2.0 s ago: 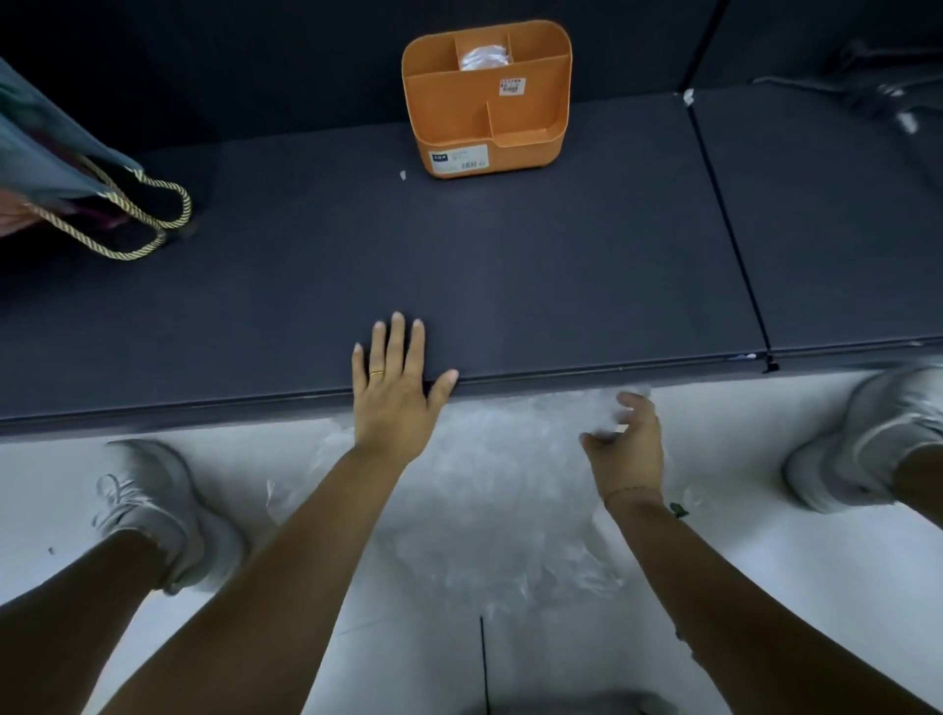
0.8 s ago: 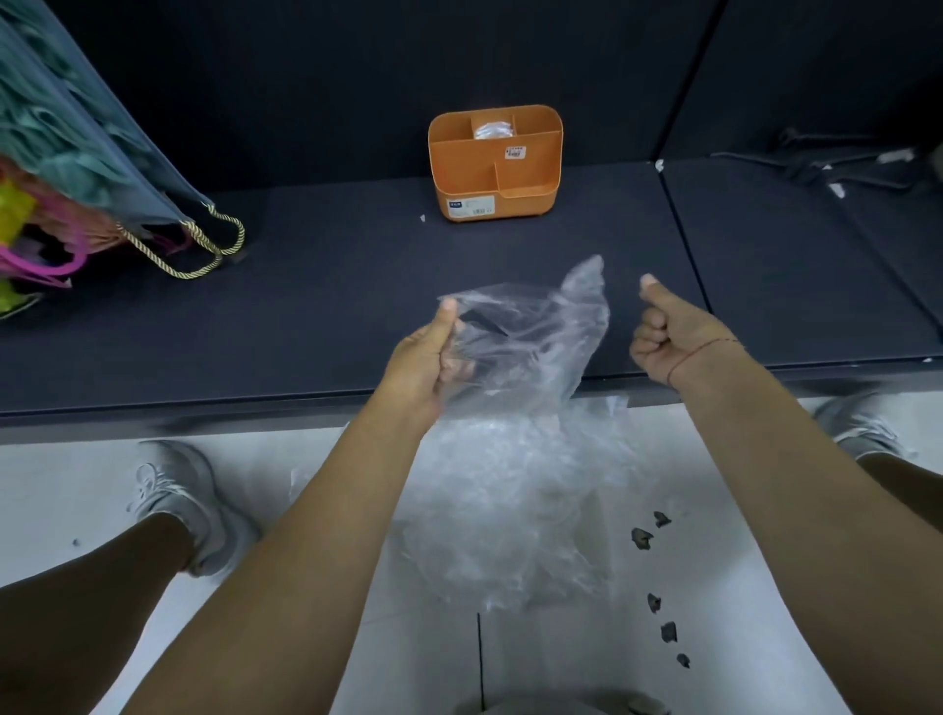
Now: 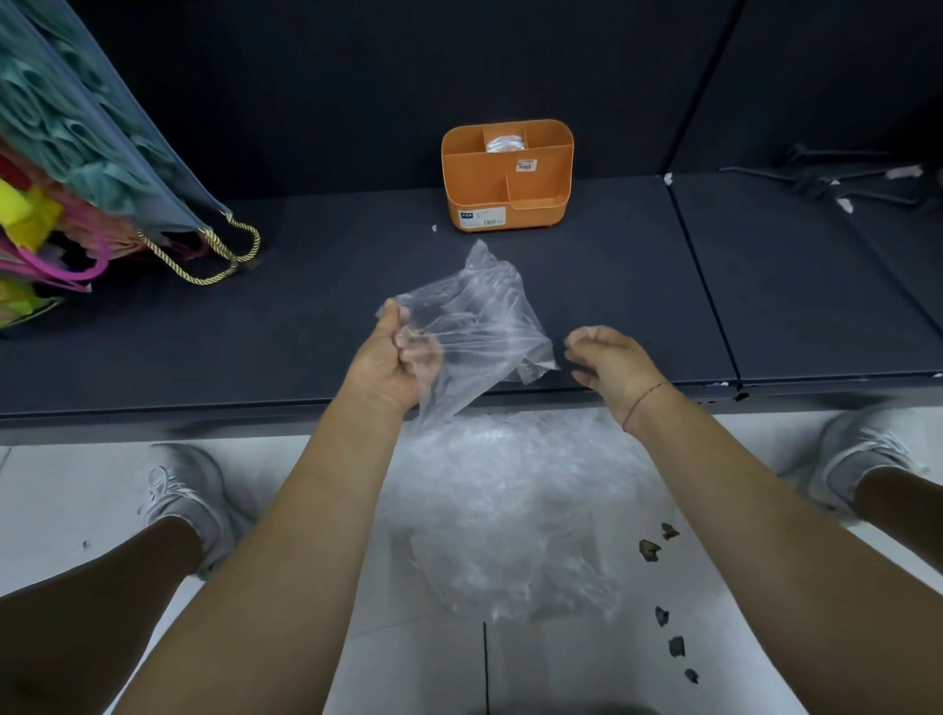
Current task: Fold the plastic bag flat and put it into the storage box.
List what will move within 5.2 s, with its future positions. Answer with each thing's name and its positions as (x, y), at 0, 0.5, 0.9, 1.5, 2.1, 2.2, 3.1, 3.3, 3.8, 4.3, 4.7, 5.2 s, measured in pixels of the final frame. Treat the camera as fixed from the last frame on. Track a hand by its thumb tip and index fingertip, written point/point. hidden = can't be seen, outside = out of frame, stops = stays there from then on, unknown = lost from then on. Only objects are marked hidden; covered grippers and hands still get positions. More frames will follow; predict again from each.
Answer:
clear plastic bag: (471, 332) (465, 353) (521, 337) (526, 341) (530, 328) (529, 333) (565, 359) (570, 363) (535, 361) (487, 332) (482, 353) (489, 351)
left hand: (401, 299)/(407, 315) (356, 296)/(363, 307) (471, 279)/(483, 309) (396, 292)/(410, 320) (465, 304)/(478, 326) (458, 301)/(474, 323) (514, 354)/(500, 357) (466, 387)/(457, 377) (540, 309)/(497, 270) (454, 247)/(440, 259) (421, 284)/(414, 314) (414, 296)/(419, 312)
right hand: (562, 340)/(563, 338) (550, 338)/(561, 347) (585, 299)/(583, 300) (615, 311)/(611, 309) (665, 259)/(642, 286) (652, 244)/(607, 266) (634, 321)/(620, 342) (645, 337)/(641, 352) (575, 303)/(568, 330) (573, 342)/(582, 346) (612, 292)/(603, 292) (621, 298)/(627, 280)

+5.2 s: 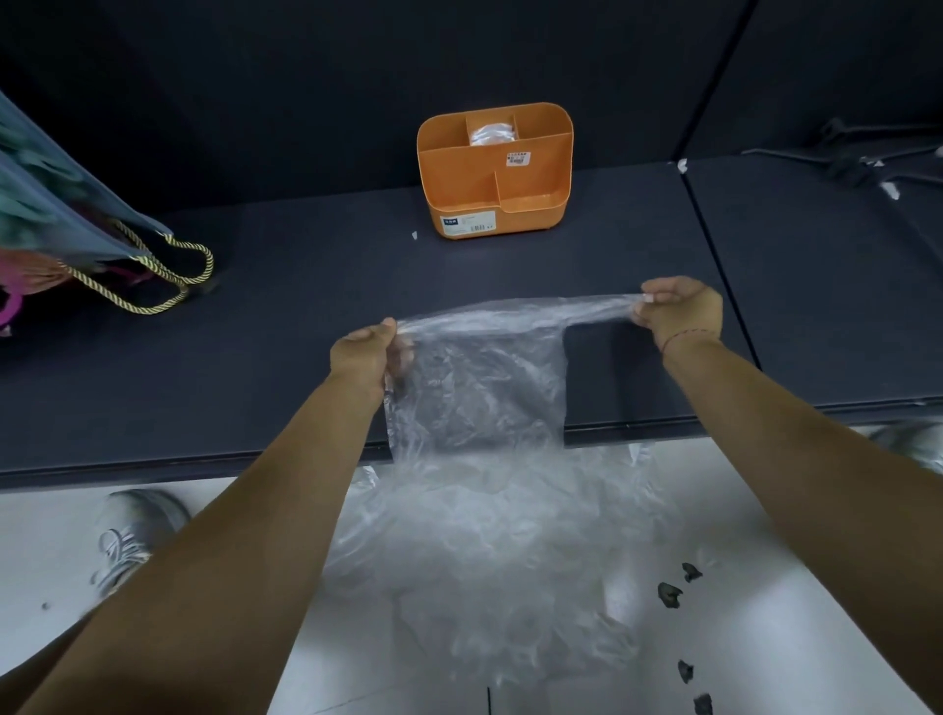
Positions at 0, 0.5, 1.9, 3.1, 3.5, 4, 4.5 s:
left hand: (392, 320)/(399, 339) (384, 352)/(390, 369) (400, 454)/(403, 472) (439, 357)/(405, 313) (443, 331)/(412, 295) (472, 387)/(444, 342) (404, 469)/(416, 437)
right hand: (633, 313)/(638, 292) (619, 380)/(615, 402) (674, 424)/(669, 451) (544, 336)/(578, 294) (485, 329)/(512, 282) (542, 355)/(570, 307) (573, 442)/(561, 420)

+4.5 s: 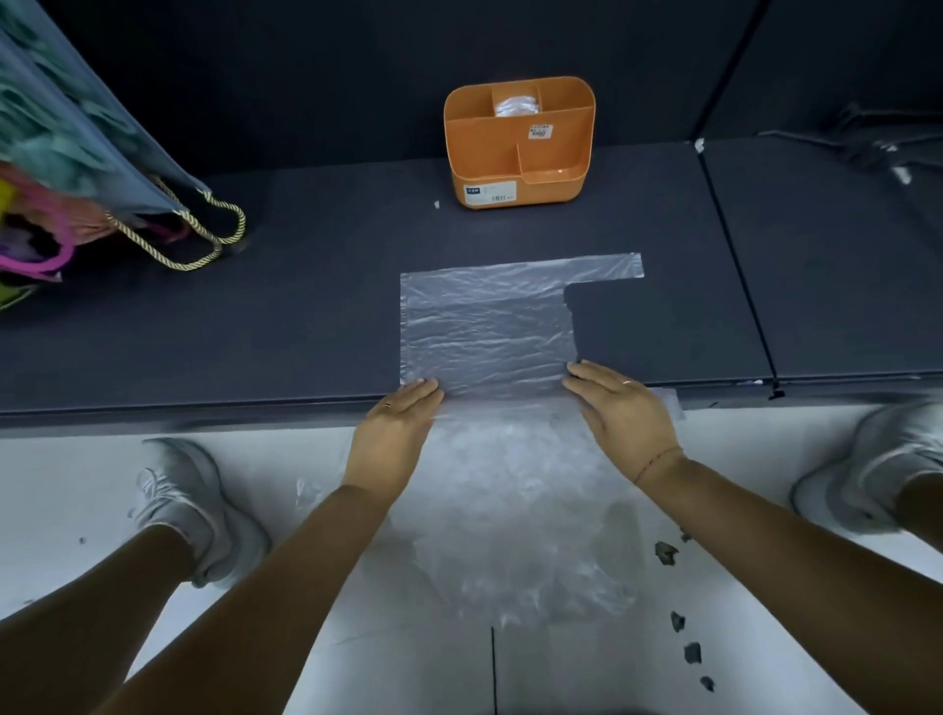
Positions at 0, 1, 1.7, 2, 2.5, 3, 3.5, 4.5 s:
clear plastic bag: (494, 336) (492, 313) (494, 311) (493, 311) (502, 311) (513, 326) (513, 325) (519, 320)
left hand: (422, 423)/(435, 394) (405, 283)/(402, 301) (462, 318)/(421, 278) (435, 319)/(387, 283) (504, 353)/(476, 304) (487, 383)/(492, 354) (422, 345)/(424, 350) (470, 355)/(446, 324)
right hand: (583, 404)/(572, 383) (618, 275)/(633, 279) (513, 309)/(537, 265) (572, 292)/(601, 253) (544, 337)/(546, 343) (527, 377)/(512, 327) (559, 309)/(562, 326) (537, 341)/(551, 289)

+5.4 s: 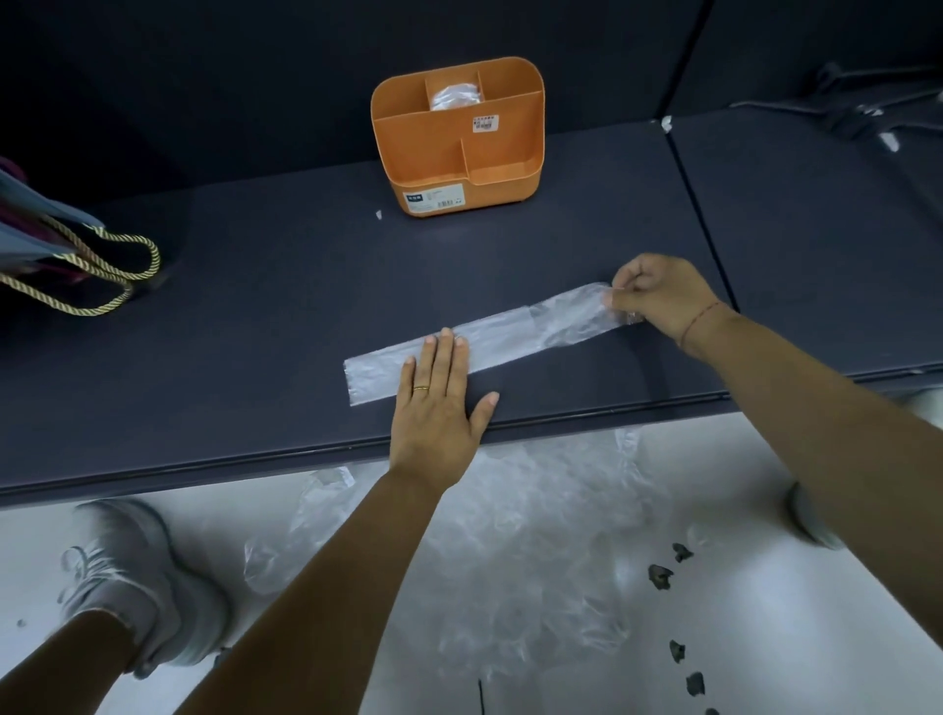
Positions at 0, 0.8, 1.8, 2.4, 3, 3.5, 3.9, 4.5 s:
clear plastic bag: (498, 339) (461, 380) (454, 366) (463, 385) (455, 369) (458, 373) (448, 376) (473, 411)
left hand: (492, 389)/(456, 334) (550, 366)/(566, 339) (374, 343)/(362, 322) (473, 428)/(481, 388) (445, 379)/(452, 413) (438, 396)/(444, 360) (447, 405)/(427, 364) (460, 377)/(467, 385)
right hand: (608, 300)/(616, 290) (601, 355)/(567, 324) (501, 372)/(496, 356) (542, 420)/(526, 384) (485, 375)/(488, 378) (471, 364)/(473, 364) (459, 372)/(470, 374) (478, 407)/(480, 371)

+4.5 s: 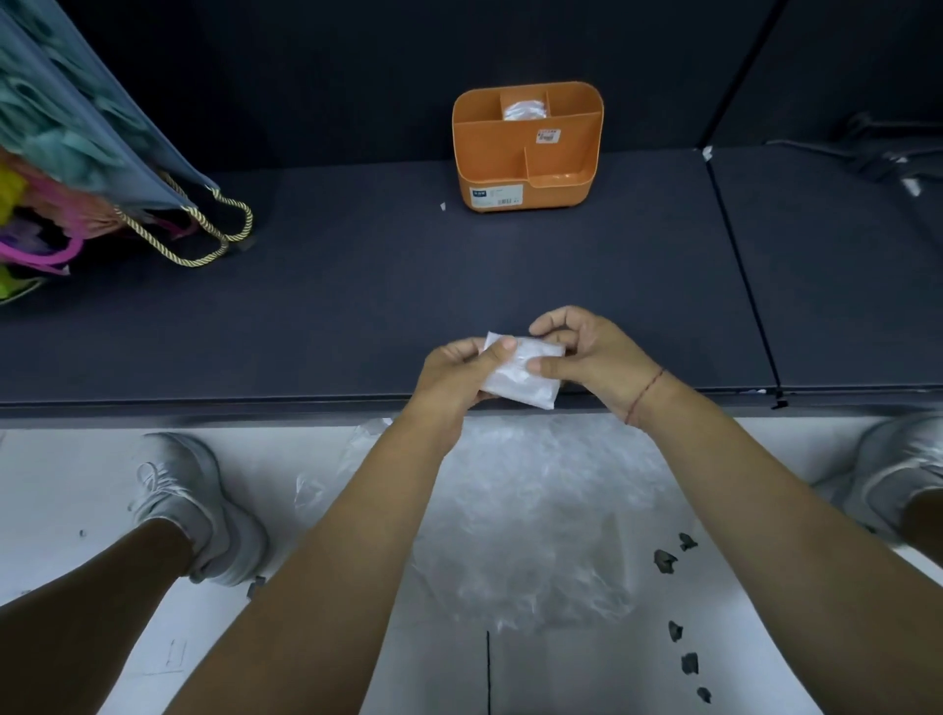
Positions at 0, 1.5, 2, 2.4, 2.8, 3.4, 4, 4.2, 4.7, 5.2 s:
clear plastic bag: (520, 370) (586, 269) (586, 269) (594, 219) (569, 201) (565, 225) (572, 230) stops
orange storage box: (528, 146) (528, 146) (521, 155) (518, 256) (520, 274) stops
left hand: (512, 340)/(515, 350) (487, 219)/(491, 227) (525, 218)/(513, 194) (519, 327)/(510, 303) (542, 316)/(491, 245) (540, 317)/(489, 254) (540, 315)/(489, 254) (540, 316)/(489, 255) (540, 316)/(490, 252) (525, 352)/(490, 292)
right hand: (526, 366)/(532, 335) (597, 294)/(591, 288) (598, 297)/(591, 291) (612, 243)/(600, 228) (591, 199)/(577, 205) (563, 213)/(554, 214) (575, 227)/(575, 226) (564, 226)/(562, 218) (561, 237)/(583, 216) (584, 230)/(605, 219)

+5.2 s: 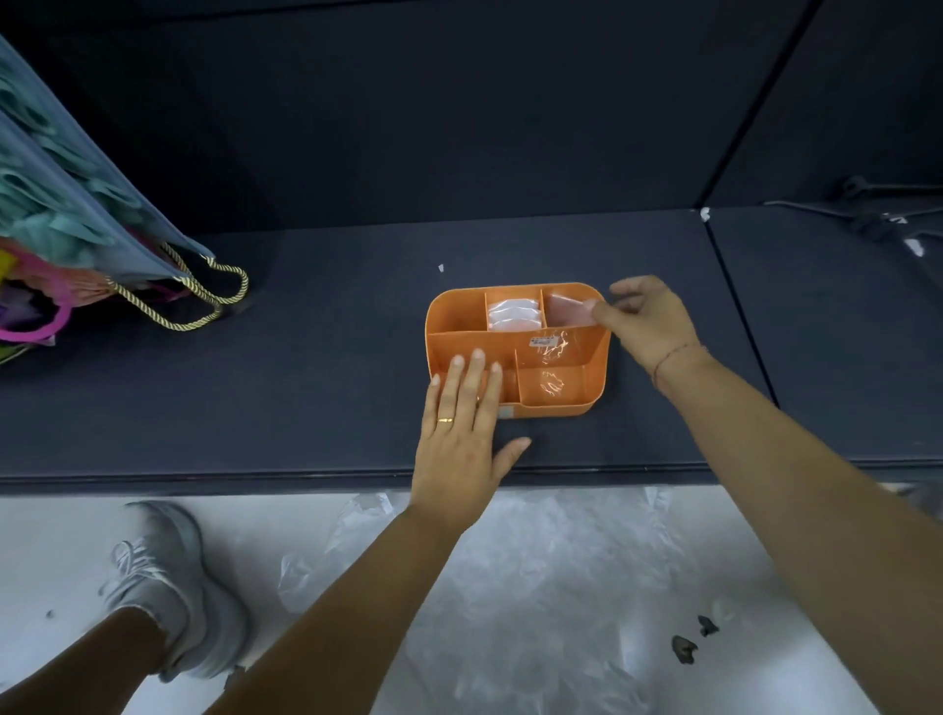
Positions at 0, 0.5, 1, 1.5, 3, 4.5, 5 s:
clear plastic bag: (570, 310) (582, 220) stops
orange storage box: (517, 349) (523, 325) (529, 247) stops
clear plastic bag: hidden hidden hidden hidden (572, 542) (556, 530) (545, 539)
left hand: (527, 427)/(489, 363) (523, 417)/(492, 353) (527, 331)/(500, 272) (505, 417)/(471, 367) (532, 504)/(540, 495) (442, 452)/(467, 465) (465, 431)/(443, 403)
right hand: (585, 301)/(606, 288) (576, 542)/(606, 523) (573, 519)/(573, 519) (575, 548)/(579, 554) (590, 466)/(552, 428) (640, 436)/(612, 413) (566, 468)/(589, 496)

